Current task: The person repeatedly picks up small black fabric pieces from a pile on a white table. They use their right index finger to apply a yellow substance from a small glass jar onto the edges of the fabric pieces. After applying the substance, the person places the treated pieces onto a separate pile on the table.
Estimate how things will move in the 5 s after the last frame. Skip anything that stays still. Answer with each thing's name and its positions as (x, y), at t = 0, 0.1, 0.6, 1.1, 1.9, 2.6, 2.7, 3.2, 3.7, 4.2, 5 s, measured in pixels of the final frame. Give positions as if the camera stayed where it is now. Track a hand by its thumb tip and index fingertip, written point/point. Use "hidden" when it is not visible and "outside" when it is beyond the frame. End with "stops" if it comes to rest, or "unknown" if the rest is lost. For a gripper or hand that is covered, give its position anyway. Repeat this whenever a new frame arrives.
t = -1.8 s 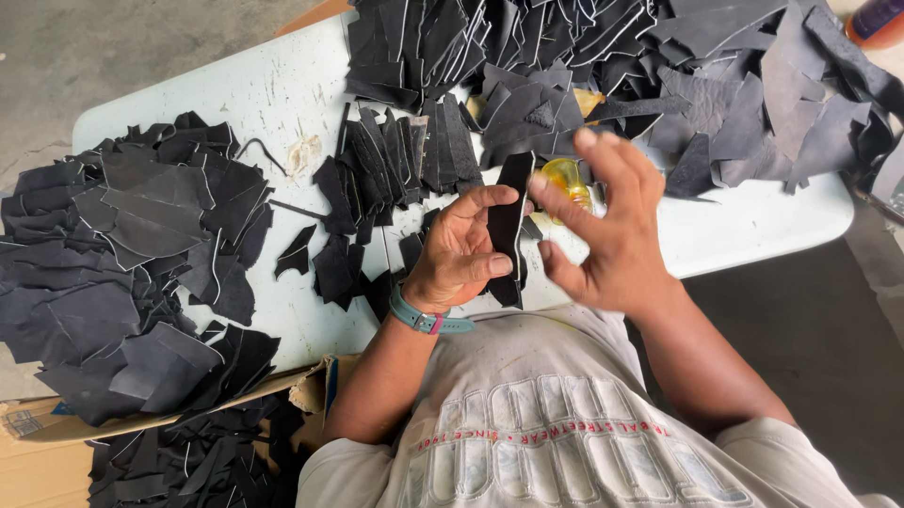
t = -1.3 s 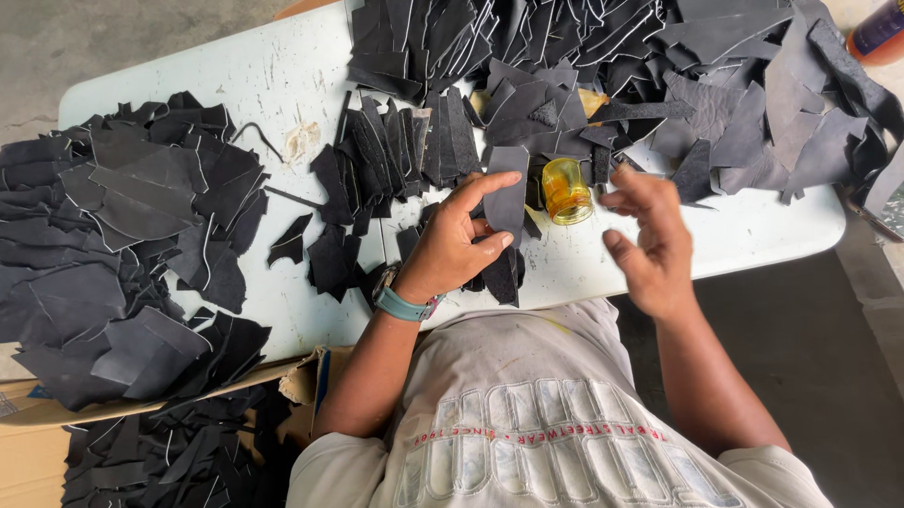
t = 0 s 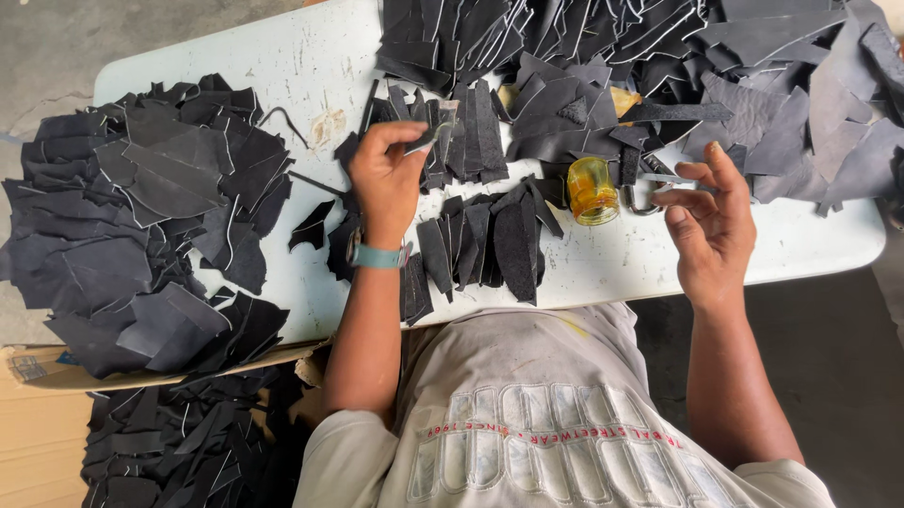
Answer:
black leather strip with blunt end: (428, 137) (436, 130) (366, 87) (366, 146) hidden hidden hidden hidden hidden hidden hidden
long tapered black leather strip: (675, 111) (675, 111) (675, 111) (675, 111) (675, 111) (675, 111) (675, 111) (662, 109) (610, 151) (547, 172) (542, 223)
tiny dark leather scrap: hidden hidden hidden hidden hidden (685, 197) (687, 262) (678, 313) (669, 364) stops
left hand: (429, 142)/(419, 134) (437, 134)/(431, 126) (364, 100)/(353, 92) (358, 154)/(352, 144) (513, 156)/(515, 136) (558, 156)/(557, 133) (542, 148)/(540, 126) (562, 147)/(562, 125) (610, 158)/(610, 149) (549, 161)/(527, 143) (536, 192)/(538, 165)
right hand: (670, 208)/(711, 157) (667, 209)/(706, 160) (674, 201)/(709, 156) (668, 192)/(700, 148) (634, 153)/(643, 75) (706, 202)/(739, 123) (706, 265)/(706, 190) (675, 134)/(684, 57) (633, 178)/(668, 121) (617, 249)/(604, 212) (632, 269)/(616, 210)

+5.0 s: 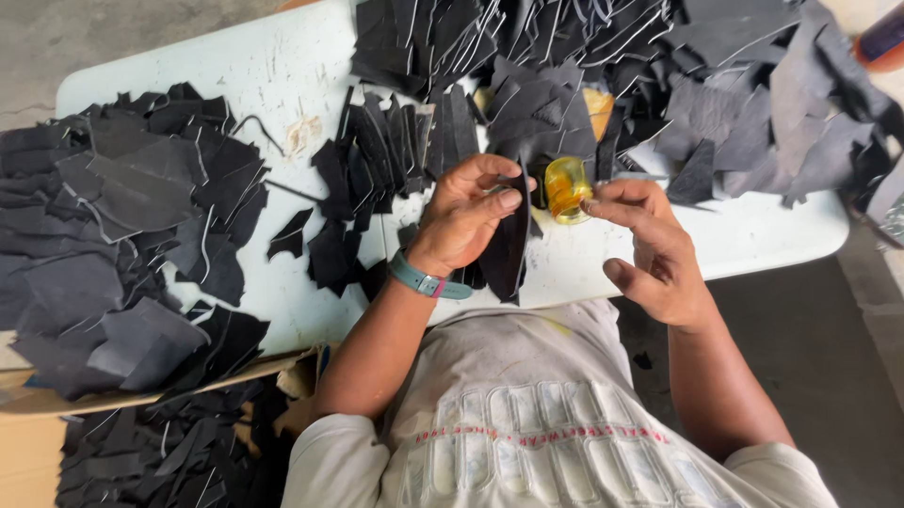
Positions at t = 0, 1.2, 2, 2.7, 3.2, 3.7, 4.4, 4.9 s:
long tapered black leather strip: (520, 226) (513, 246) (511, 248) (503, 229) (521, 230) (516, 210) (511, 194) (494, 192)
left hand: (514, 196)/(514, 170) (512, 217)/(521, 183) (512, 217)/(516, 184) (497, 213)/(503, 182) (514, 226)/(523, 174) (505, 221)/(509, 180) (506, 227)/(506, 156) (490, 218)/(488, 177)
right hand: (607, 268)/(590, 212) (563, 272)/(546, 220) (536, 297)/(525, 245) (594, 253)/(579, 216) (556, 271)/(539, 212) (562, 290)/(553, 225) (570, 307)/(545, 269) (592, 263)/(574, 225)

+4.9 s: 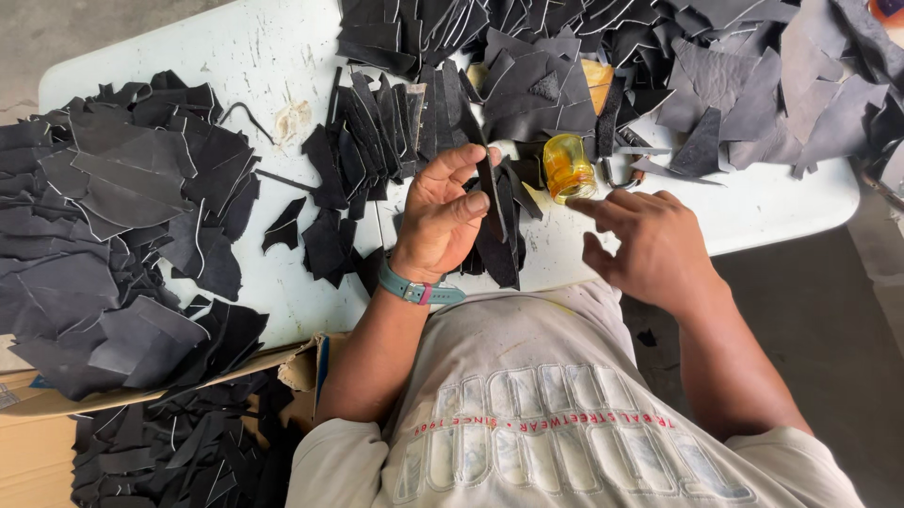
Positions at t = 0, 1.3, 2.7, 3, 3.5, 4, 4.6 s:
long tapered black leather strip: (487, 172) (512, 187) (495, 181) (503, 186) (509, 189) (517, 197) (517, 224)
left hand: (484, 200)/(481, 156) (501, 235)/(509, 167) (493, 208)/(490, 165) (497, 215)/(496, 166) (501, 216)/(502, 164) (506, 229)/(514, 171) (507, 238)/(519, 173)
right hand: (591, 243)/(572, 204) (563, 290)/(521, 273) (607, 234)/(581, 195) (598, 235)/(579, 191) (569, 305)/(527, 270) (573, 247)/(535, 211) (572, 246)/(527, 217)

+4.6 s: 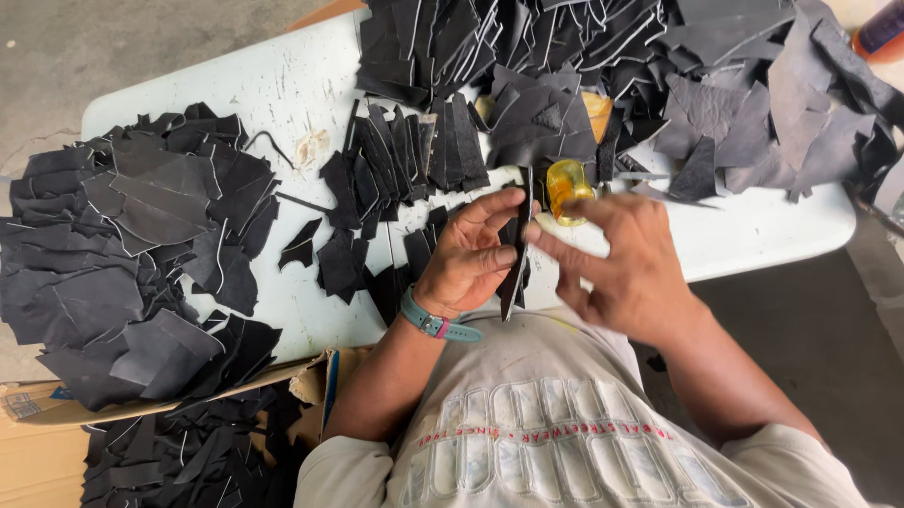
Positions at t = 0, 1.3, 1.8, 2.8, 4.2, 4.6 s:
long tapered black leather strip: (520, 243) (501, 216) (493, 229) (489, 204) (364, 168) hidden
left hand: (510, 256)/(521, 196) (501, 218)/(493, 178) (491, 204)/(474, 193) (489, 180)/(479, 165) (386, 180)/(372, 155) (483, 130)/(494, 112)
right hand: (572, 264)/(528, 235) (595, 261)/(586, 222) (618, 242)/(620, 200) (628, 220)/(663, 170) (623, 220)/(638, 179) (626, 224)/(647, 183)

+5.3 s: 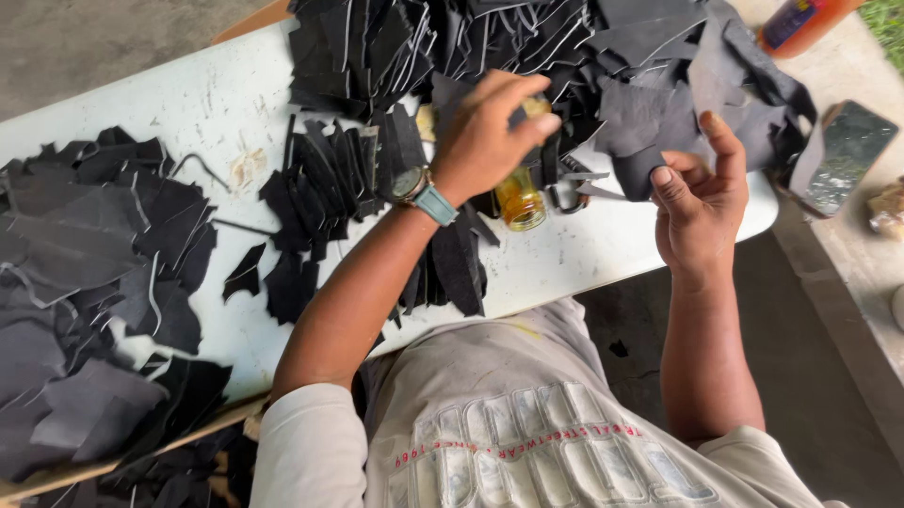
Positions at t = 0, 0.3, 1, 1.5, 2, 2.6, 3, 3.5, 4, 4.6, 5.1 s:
triangular black leather piece: (637, 171) (566, 198) (483, 160) (469, 155) (445, 137) (424, 148) (460, 179) (478, 190) (509, 228) (477, 217) (478, 217)
left hand: (555, 127)/(548, 86) (567, 198)/(567, 172) (485, 171)/(473, 126) (462, 174)/(444, 126) (436, 153)/(418, 142) (424, 168)/(413, 145) (464, 199)/(443, 169) (481, 192)/(436, 135) (500, 261)/(500, 231) (470, 221)/(474, 177) (468, 219)/(474, 177)
right hand: (660, 173)/(703, 125) (595, 172)/(626, 106) (581, 228)/(548, 202) (566, 245)/(537, 208) (577, 250)/(544, 218) (576, 249)/(543, 218) (517, 227)/(549, 144) (492, 223)/(544, 122) (518, 211)/(510, 118) (552, 276)/(526, 195) (511, 242)/(512, 179)

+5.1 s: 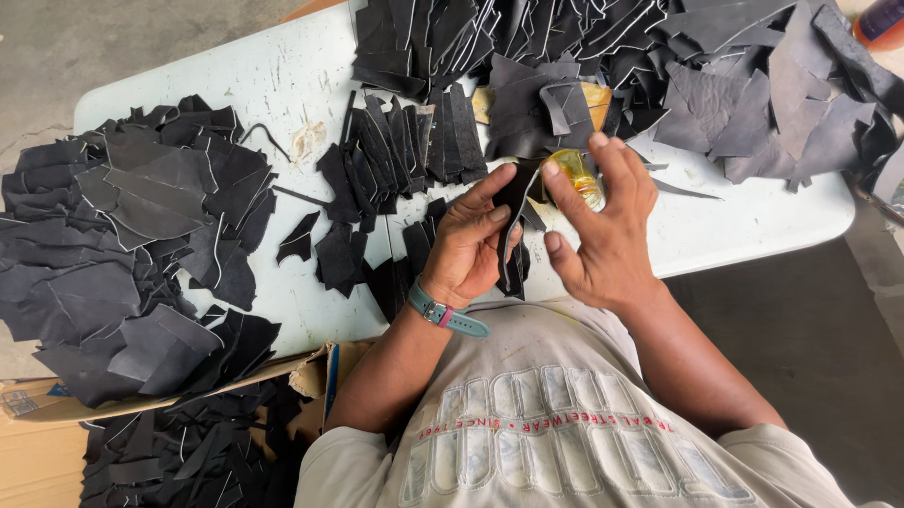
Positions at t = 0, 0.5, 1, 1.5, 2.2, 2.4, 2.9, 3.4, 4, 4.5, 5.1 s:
left hand: (503, 211)/(511, 169) (500, 208)/(510, 172) (497, 218)/(500, 171) (504, 214)/(516, 171) (505, 214)/(519, 173) (503, 214)/(515, 174) (505, 242)/(527, 173) (506, 240)/(522, 165) (506, 240)/(522, 167) (506, 238)/(524, 167) (503, 255)/(527, 178)
right hand: (545, 234)/(550, 172) (552, 269)/(544, 229) (595, 251)/(582, 204) (583, 283)/(573, 192) (556, 265)/(525, 217) (562, 273)/(518, 246) (559, 269)/(538, 219) (552, 283)/(536, 233) (560, 288)/(529, 281) (557, 287)/(522, 274) (592, 222)/(571, 173)

